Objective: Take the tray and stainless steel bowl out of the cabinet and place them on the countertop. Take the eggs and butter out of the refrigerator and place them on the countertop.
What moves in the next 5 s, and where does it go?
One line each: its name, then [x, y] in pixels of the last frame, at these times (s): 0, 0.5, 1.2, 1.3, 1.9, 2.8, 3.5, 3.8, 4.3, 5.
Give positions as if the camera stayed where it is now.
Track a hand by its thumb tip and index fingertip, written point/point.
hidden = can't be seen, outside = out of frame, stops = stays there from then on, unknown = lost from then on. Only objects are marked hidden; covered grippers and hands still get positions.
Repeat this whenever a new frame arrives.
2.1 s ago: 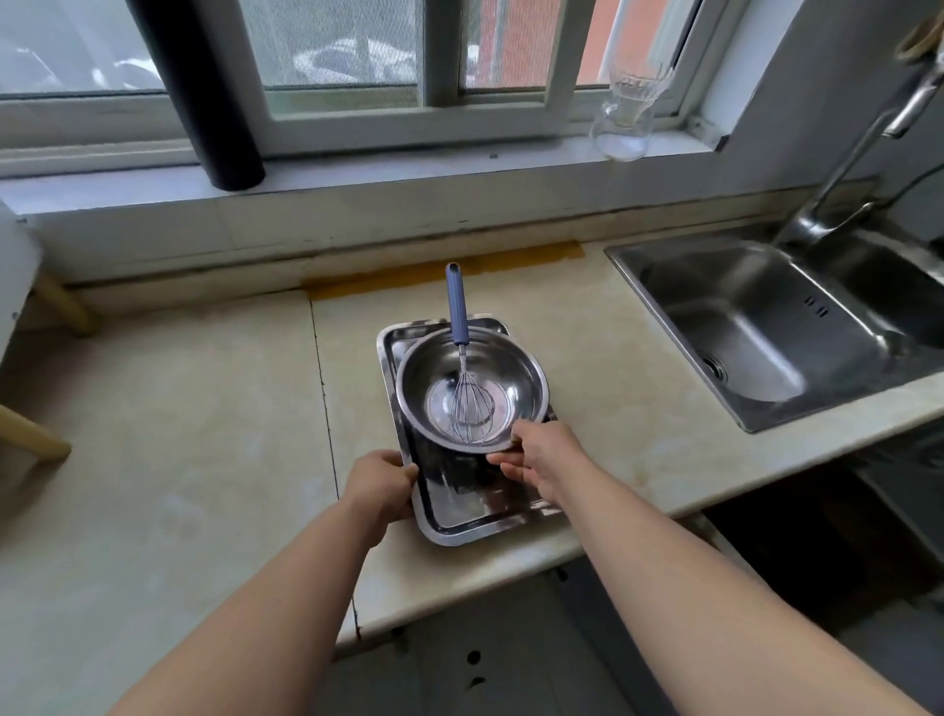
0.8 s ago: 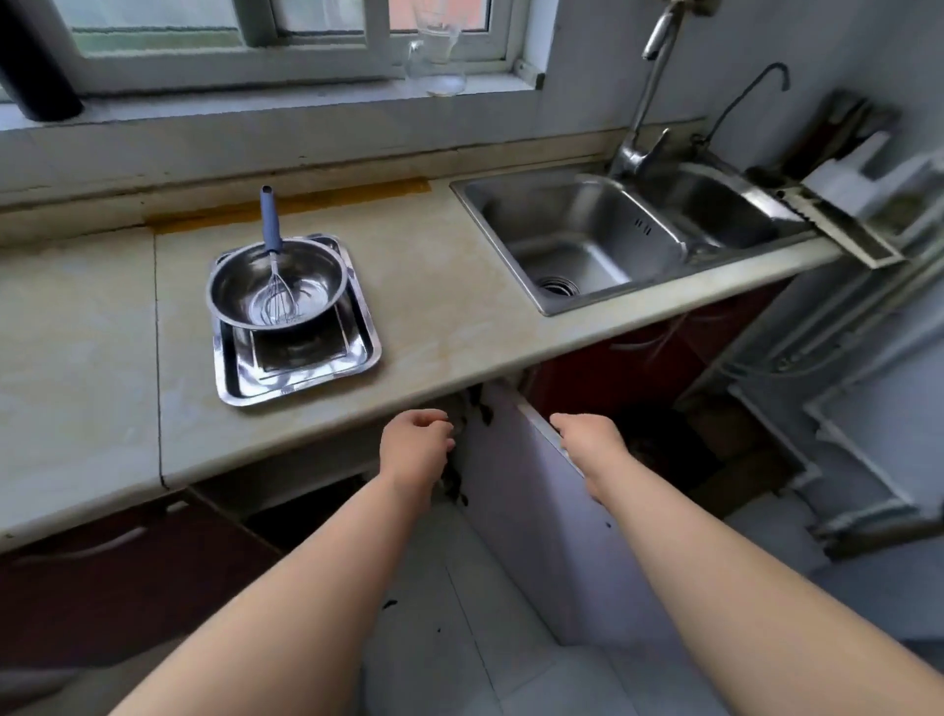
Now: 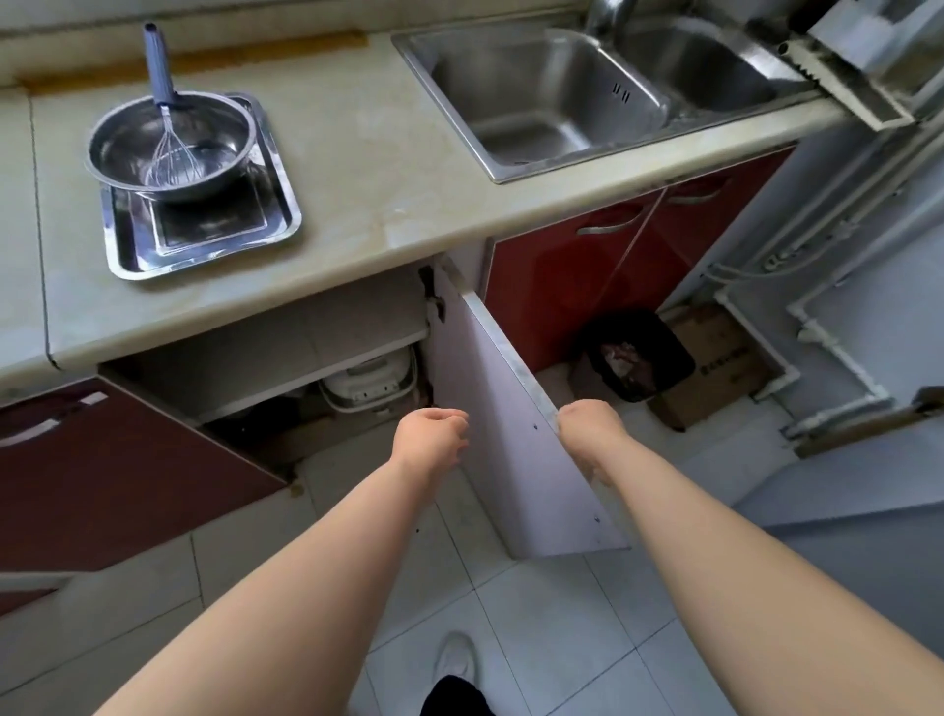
red cabinet door: [509, 428] [386, 446] [292, 405] [281, 400] [268, 371] [249, 364] hidden hidden hidden hidden
left hand: [456, 426]/[468, 417] [346, 484]/[355, 475] [189, 468]/[187, 480] [174, 449]/[169, 476] [127, 386]/[140, 396] [250, 183]/[274, 182] outside outside outside outside
right hand: [566, 431]/[550, 423] [405, 466]/[400, 467] [280, 403]/[288, 411] [268, 392]/[266, 406] [244, 344]/[238, 354] [375, 185]/[360, 191] outside outside unknown

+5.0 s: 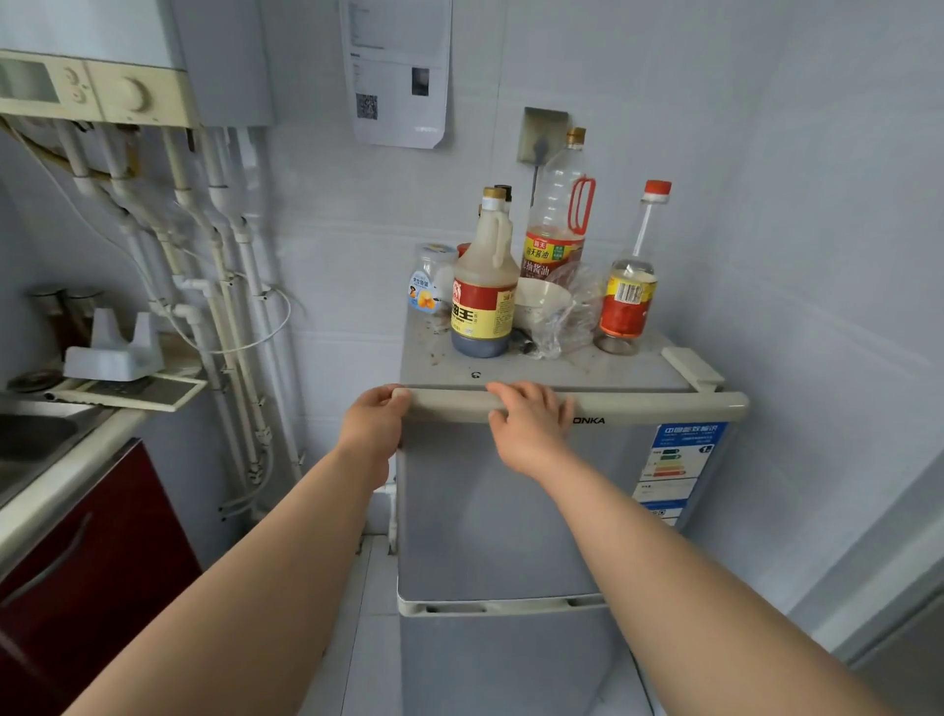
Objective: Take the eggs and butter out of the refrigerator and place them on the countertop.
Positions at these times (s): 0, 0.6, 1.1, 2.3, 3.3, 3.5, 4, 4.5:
upper refrigerator door: [546, 502] [534, 533] [585, 635] [887, 693] [802, 584] stops
left hand: [405, 393]/[413, 391] [418, 433]/[415, 441] [527, 593]/[540, 595] outside [695, 561]/[694, 544] [593, 564]/[610, 553] [492, 551]/[506, 548] [476, 515]/[480, 504]
right hand: [498, 406]/[490, 381] [512, 425]/[500, 422] [574, 543]/[628, 504] outside [840, 584]/[810, 531] [731, 578]/[699, 530] [578, 542]/[566, 519] [535, 508]/[526, 487]

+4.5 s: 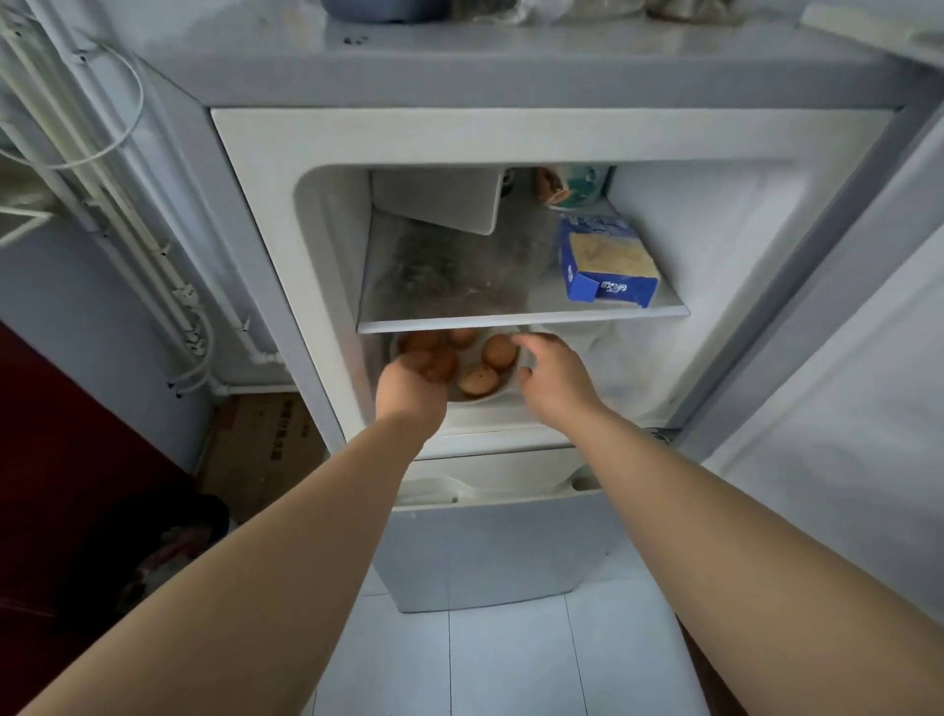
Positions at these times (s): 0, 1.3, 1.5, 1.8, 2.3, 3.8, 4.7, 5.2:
brown egg: [441, 365] [447, 352] [452, 378] [404, 431] outside hidden hidden hidden
brown egg: [500, 351] [505, 347] [512, 366] [485, 395] outside hidden hidden hidden
left hand: [432, 378]/[440, 361] [452, 356]/[443, 340] [458, 380]/[448, 363] [413, 429]/[390, 404] outside unknown
right hand: [525, 363]/[512, 334] [505, 360]/[496, 319] [509, 376]/[505, 346] [484, 414]/[469, 369] outside unknown

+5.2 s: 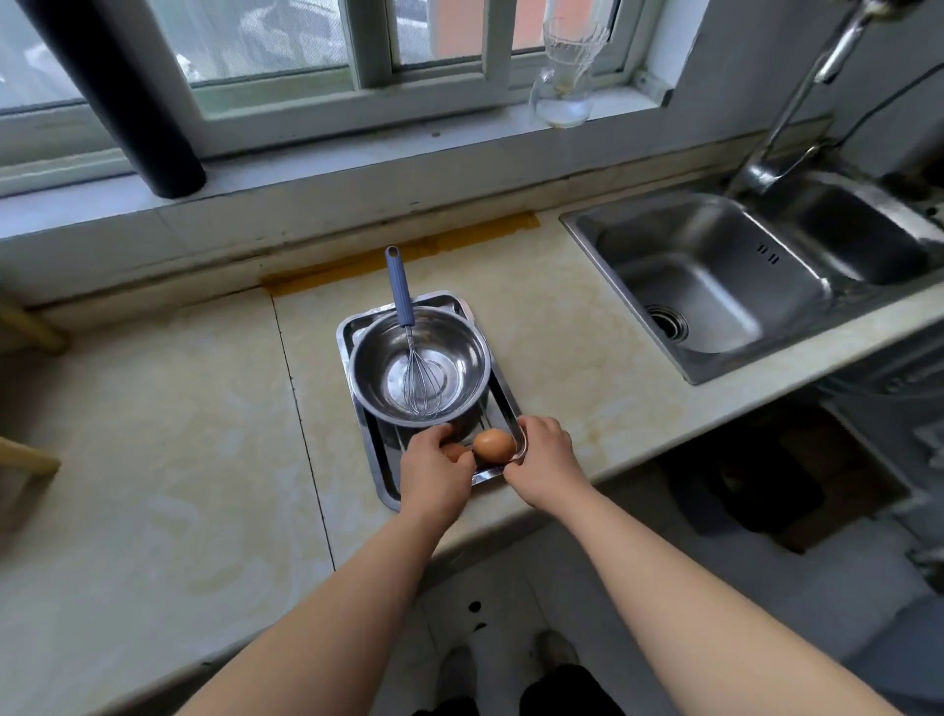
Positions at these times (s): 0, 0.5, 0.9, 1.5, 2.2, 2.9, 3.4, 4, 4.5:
left hand: [471, 456]/[460, 430] [622, 427]/[630, 410] outside outside outside outside outside outside outside
right hand: [511, 464]/[519, 419] [688, 465]/[707, 432] outside outside outside outside outside outside outside

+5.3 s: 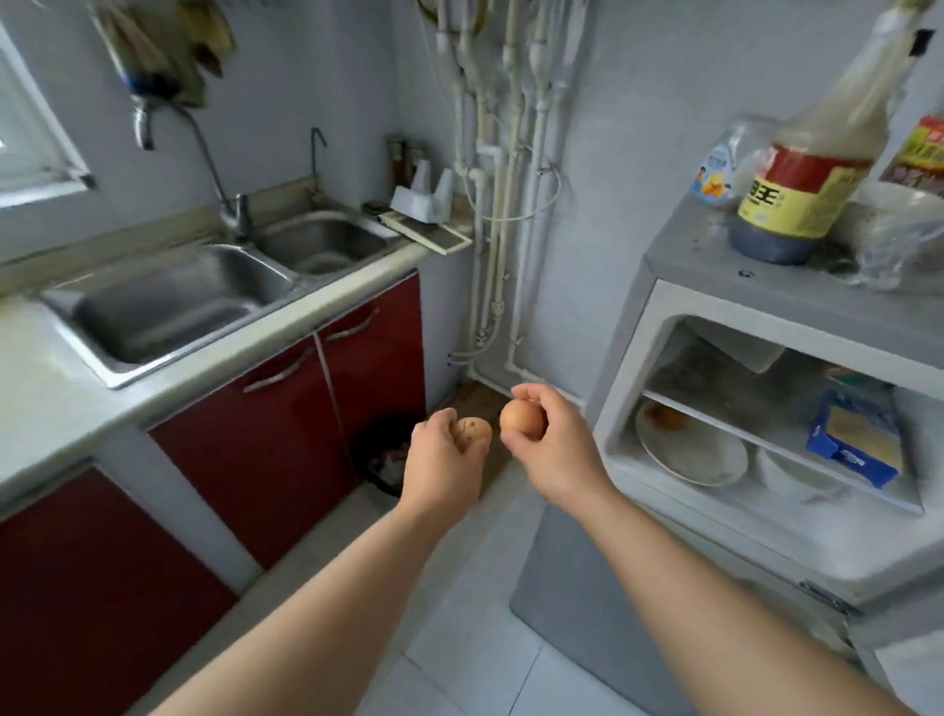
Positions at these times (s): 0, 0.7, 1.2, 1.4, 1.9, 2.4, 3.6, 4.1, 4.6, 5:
speckled brown egg: [472, 433] outside outside outside outside outside outside outside outside hidden
brown egg: [521, 419] outside outside outside outside outside outside outside outside hidden
left hand: [482, 433]/[457, 411] outside outside outside outside outside outside outside outside [173, 472]/[192, 452]
right hand: [504, 432]/[506, 389] outside outside outside outside outside outside outside [4, 429]/[33, 406] [264, 501]/[287, 472]

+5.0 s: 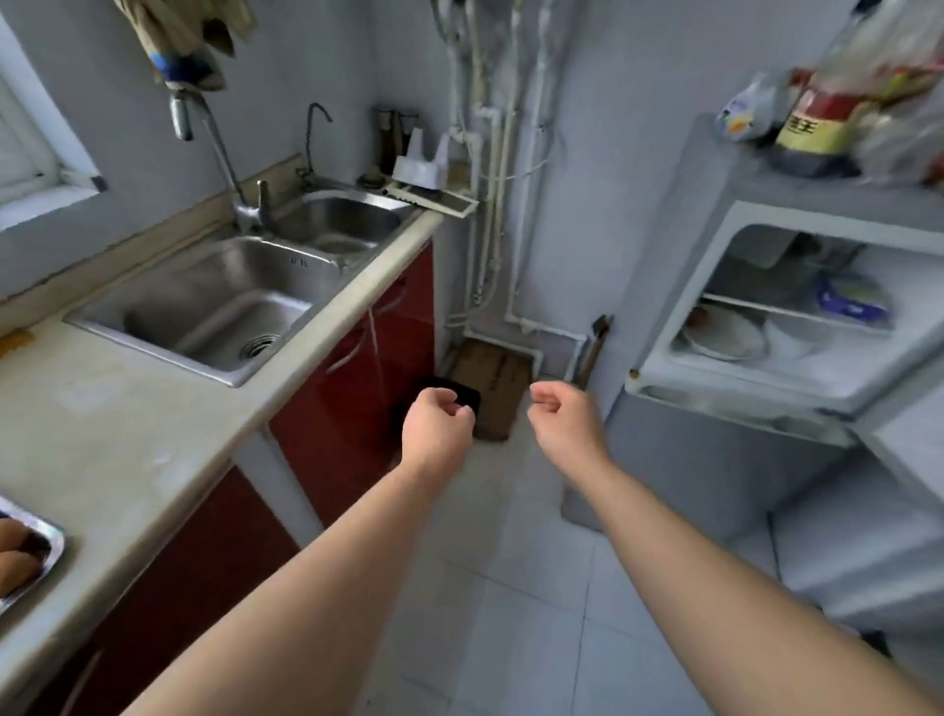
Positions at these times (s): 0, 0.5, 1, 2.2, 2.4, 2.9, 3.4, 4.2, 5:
brown egg: [696, 316] [696, 316] [696, 316] [696, 315] [701, 319] [779, 340] [818, 292] [847, 304] outside
blue butter box: [853, 300] [853, 300] [853, 300] [853, 300] [853, 300] [853, 300] [854, 289] [882, 321] outside
left hand: [460, 405]/[451, 392] [725, 416]/[714, 403] [775, 357]/[778, 366] [707, 327]/[700, 320] [716, 323]/[707, 320] [782, 344]/[767, 339] [821, 298]/[806, 289] [846, 313]/[830, 303] outside
right hand: [536, 411]/[530, 391] [818, 443]/[808, 422] [848, 378]/[845, 373] [759, 348]/[756, 347] [761, 346]/[760, 341] [814, 338]/[813, 334] [833, 287]/[893, 290] [861, 326]/[931, 327] outside

